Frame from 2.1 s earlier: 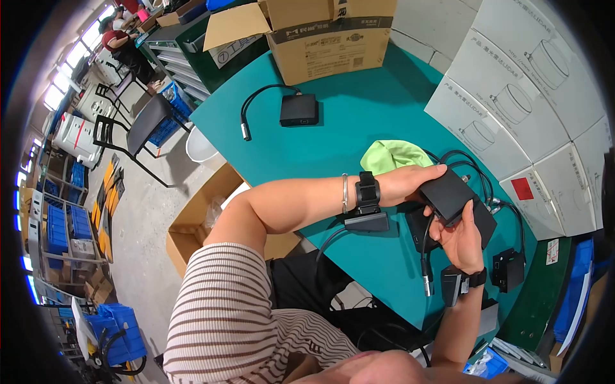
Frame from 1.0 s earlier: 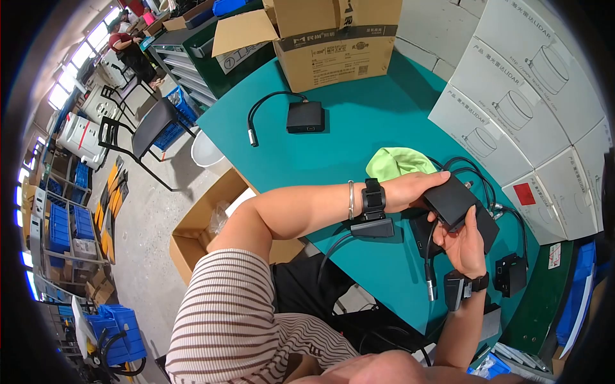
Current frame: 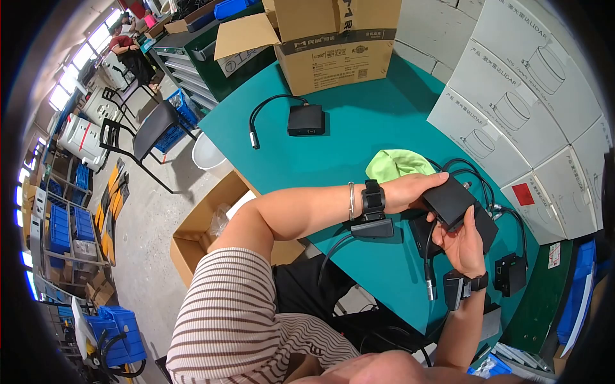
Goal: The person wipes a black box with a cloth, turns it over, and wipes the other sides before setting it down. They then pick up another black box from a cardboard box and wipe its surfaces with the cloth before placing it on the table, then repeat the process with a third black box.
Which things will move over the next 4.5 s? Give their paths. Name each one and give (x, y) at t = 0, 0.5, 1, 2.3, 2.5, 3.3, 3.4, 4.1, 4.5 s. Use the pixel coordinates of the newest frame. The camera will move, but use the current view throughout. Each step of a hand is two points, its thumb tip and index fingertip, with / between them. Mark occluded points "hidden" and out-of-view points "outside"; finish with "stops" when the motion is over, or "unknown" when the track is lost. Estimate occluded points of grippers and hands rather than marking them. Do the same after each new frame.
light green cloth: (397, 165) (397, 165) (397, 165) (411, 178) (444, 160) (463, 188) (463, 186) (457, 193) (452, 188)
left hand: (446, 170)/(451, 200) (446, 171)/(450, 201) (447, 171)/(451, 200) (410, 168)/(417, 157) (431, 157)/(435, 151) (446, 197)/(443, 192) (445, 194)/(442, 189) (448, 190)/(449, 187) (441, 183)/(445, 172)

